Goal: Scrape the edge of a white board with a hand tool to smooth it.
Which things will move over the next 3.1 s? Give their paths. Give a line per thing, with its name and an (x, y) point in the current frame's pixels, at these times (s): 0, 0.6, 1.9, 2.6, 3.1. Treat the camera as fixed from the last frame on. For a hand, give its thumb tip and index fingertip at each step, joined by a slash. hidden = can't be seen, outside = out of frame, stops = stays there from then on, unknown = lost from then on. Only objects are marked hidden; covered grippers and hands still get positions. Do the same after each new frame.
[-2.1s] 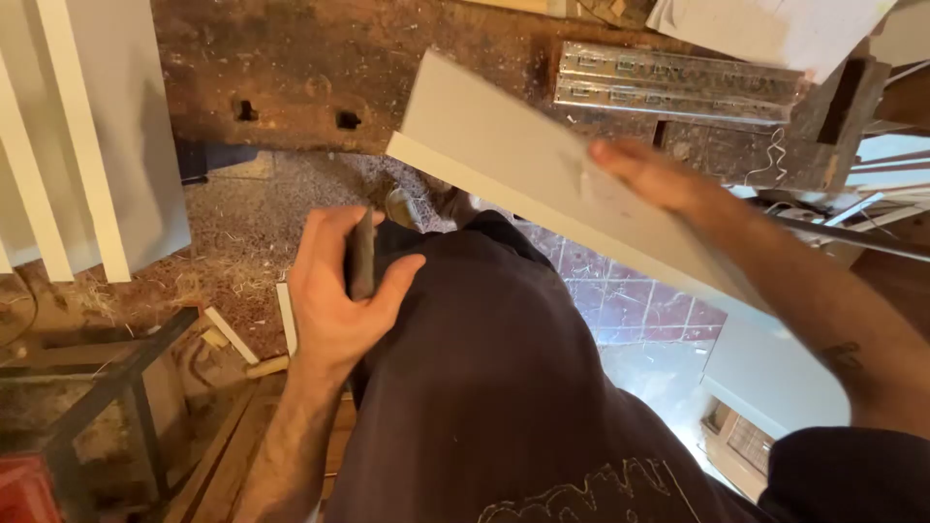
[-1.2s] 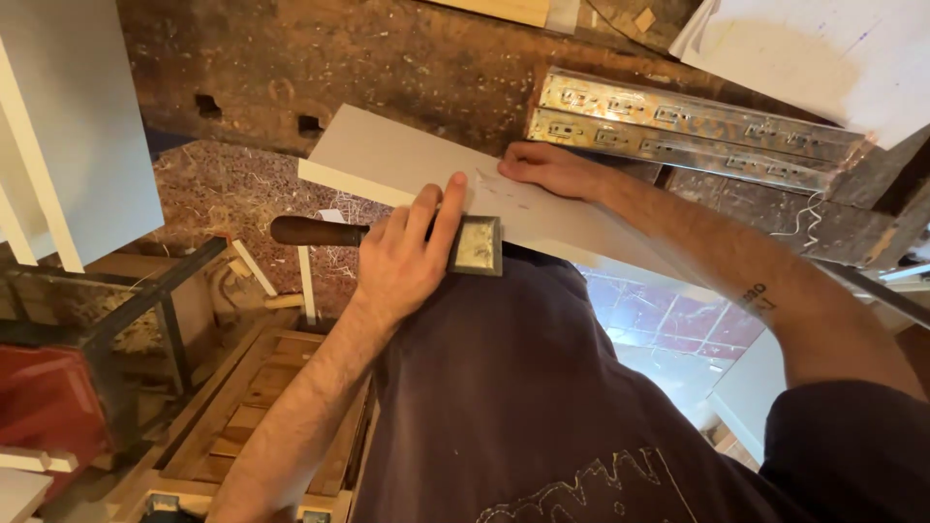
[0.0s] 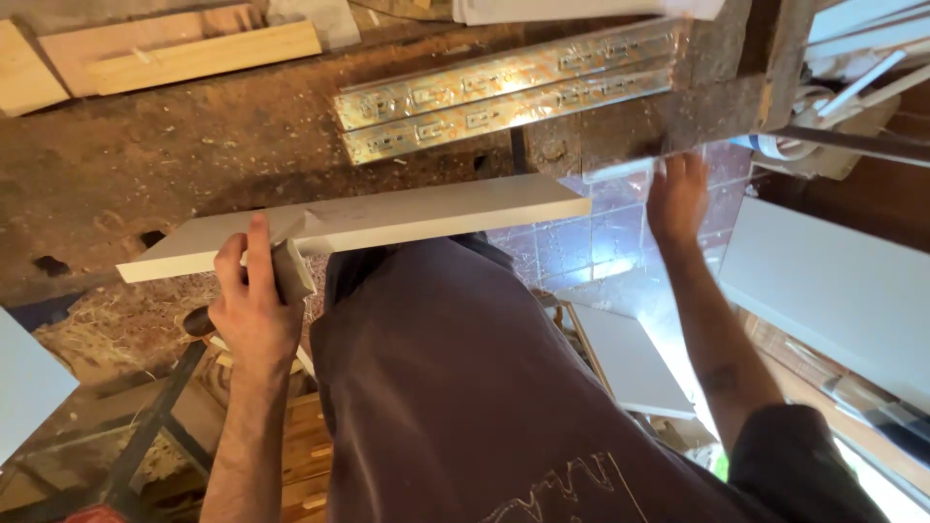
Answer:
wide chisel with dark wooden handle: (254, 291) (177, 355) (53, 364) (46, 351) (24, 349)
white laminated board: (371, 222) (275, 268) (218, 268) (223, 252) (239, 267)
left hand: (268, 248)/(259, 219) (218, 322)/(173, 263) (41, 334)/(46, 280) (26, 326)/(39, 273) outside/(18, 266)
right hand: (665, 177)/(665, 162) (382, 252)/(391, 197) (173, 260)/(164, 240) (175, 257)/(151, 232) (181, 262)/(167, 239)

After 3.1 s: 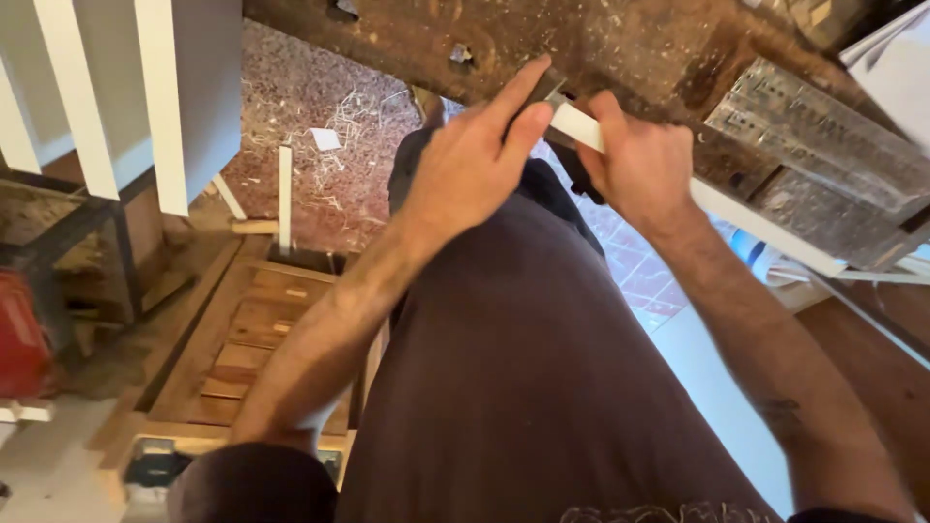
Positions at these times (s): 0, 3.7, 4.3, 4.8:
wide chisel with dark wooden handle: (487, 145) (882, 134) outside outside
white laminated board: (683, 186) (906, 206) (886, 219) (894, 228)
left hand: (541, 108)/(544, 57) (923, 206)/(864, 195) outside outside
right hand: (582, 135)/(595, 108) outside (914, 217)/outside (920, 218)/outside

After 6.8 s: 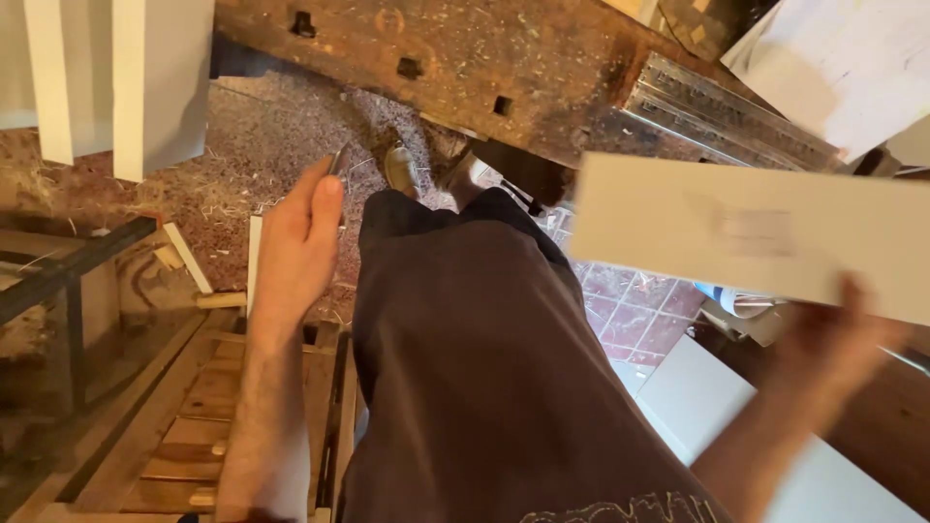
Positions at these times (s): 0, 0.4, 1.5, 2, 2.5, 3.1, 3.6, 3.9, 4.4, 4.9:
wide chisel with dark wooden handle: (331, 171) (379, 168) (411, 154) (436, 126) (455, 91) outside outside outside outside outside
white laminated board: (770, 232) (754, 93) (623, 133) (622, 127) (640, 115) (638, 98) (664, 72) (664, 50) (675, 40) (669, 88)
left hand: (330, 183)/(335, 160) (375, 183)/(377, 153) (457, 108)/(454, 61) (469, 91)/(459, 55) (484, 64)/(466, 39) outside outside/(511, 5) outside/(524, 16) (513, 5)/(530, 23) (561, 15)/(546, 26)
right hand: (831, 278)/(837, 279) (805, 155)/(821, 124) (506, 101)/(508, 69) (513, 97)/(516, 71) (515, 97)/(515, 62) (524, 104)/(522, 65) (580, 102)/(572, 59) (584, 60)/(578, 48) (604, 40)/(588, 37) (596, 86)/(600, 80)

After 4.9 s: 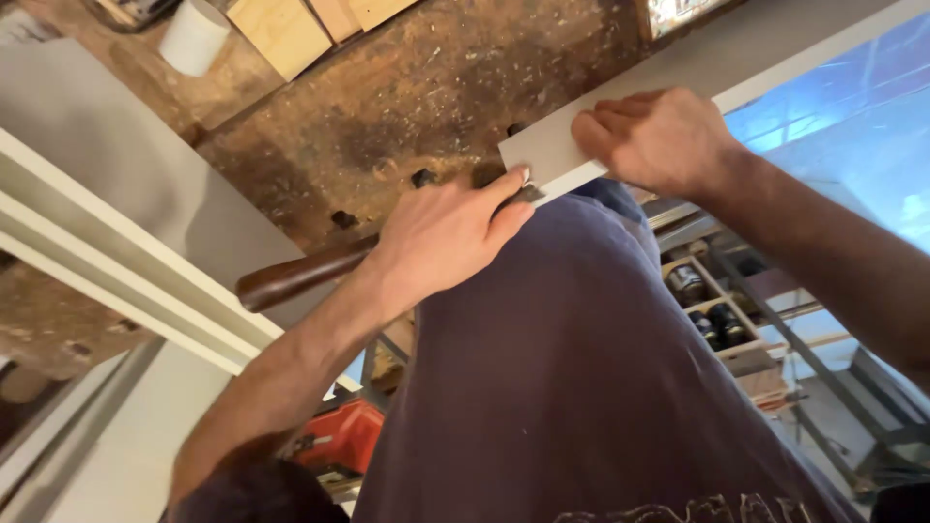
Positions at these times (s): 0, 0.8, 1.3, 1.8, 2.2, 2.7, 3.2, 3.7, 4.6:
wide chisel with dark wooden handle: (385, 243) (485, 254) (493, 261) (659, 176) outside outside outside (928, 58) (613, 214)
white laminated board: (712, 76) (917, 21) outside outside outside outside outside outside (815, 106)
left hand: (524, 207)/(521, 170) (648, 182)/(608, 167) (650, 191)/(605, 177) (846, 86)/(745, 123) outside outside outside outside (699, 148)/(701, 122)
right hand: (616, 130)/(613, 142) outside unknown

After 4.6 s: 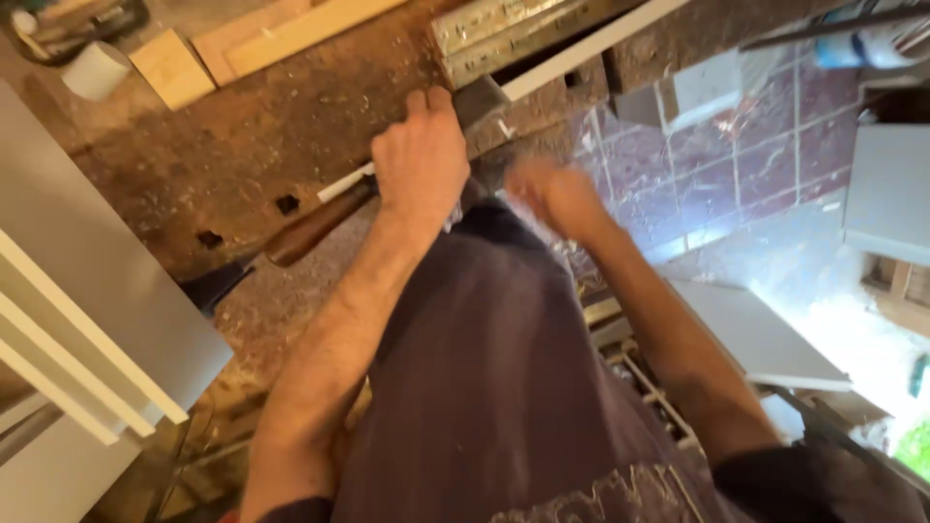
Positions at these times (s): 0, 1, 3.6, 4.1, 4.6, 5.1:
wide chisel with dark wooden handle: (381, 177) (342, 475) outside outside outside (314, 493)
white laminated board: (516, 87) (441, 131) hidden hidden hidden hidden
white laminated board: (80, 254) (80, 254) (80, 254) (97, 256) (115, 257) (364, 226)
left hand: (439, 119)/(438, 99) (342, 424)/(320, 418) outside outside outside (317, 484)/(310, 470)
right hand: (526, 170)/(526, 157) (505, 129)/(505, 92) unknown

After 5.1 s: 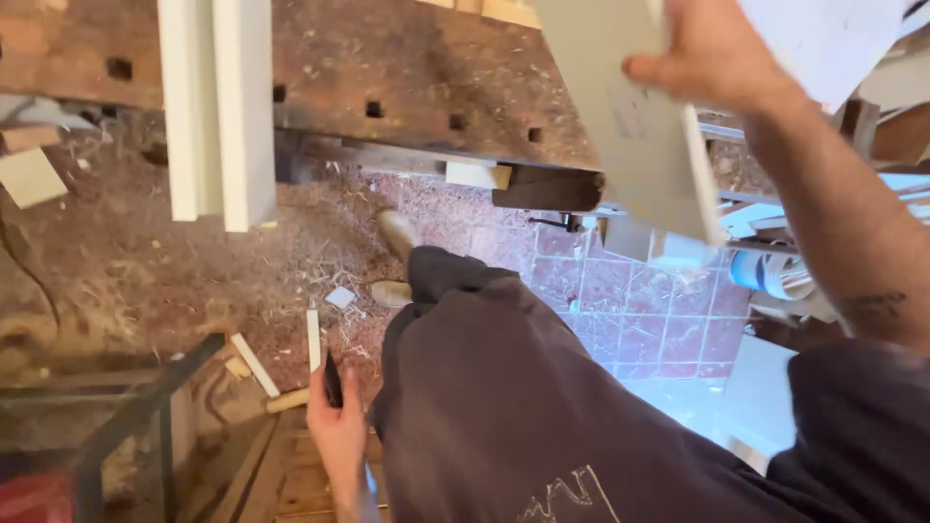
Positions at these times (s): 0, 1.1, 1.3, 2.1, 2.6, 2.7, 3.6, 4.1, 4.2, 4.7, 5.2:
wide chisel with dark wooden handle: (333, 382) (471, 85) (454, 80) (456, 58) (420, 21) (418, 1) outside outside outside outside outside
white laminated board: (632, 94) (624, 82) (608, 70) (608, 59) (633, 41) (642, 43) (652, 26) stops
left hand: (347, 371)/(336, 357) (490, 66)/(481, 33) (483, 65)/(471, 32) (479, 36)/(467, 28) outside outside outside/(544, 20) outside/(550, 12) outside/(549, 14) (537, 7)/(545, 28) (548, 9)/(546, 30)
right hand: (626, 65)/(648, 19) (516, 87)/(508, 56) (512, 83)/(507, 57) (508, 89)/(506, 59) (527, 79)/(526, 58) (540, 78)/(544, 61) (569, 45)/(568, 50) (575, 41)/(568, 49) (575, 41)/(568, 49) (587, 29)/(579, 34) (585, 36)/(580, 37)

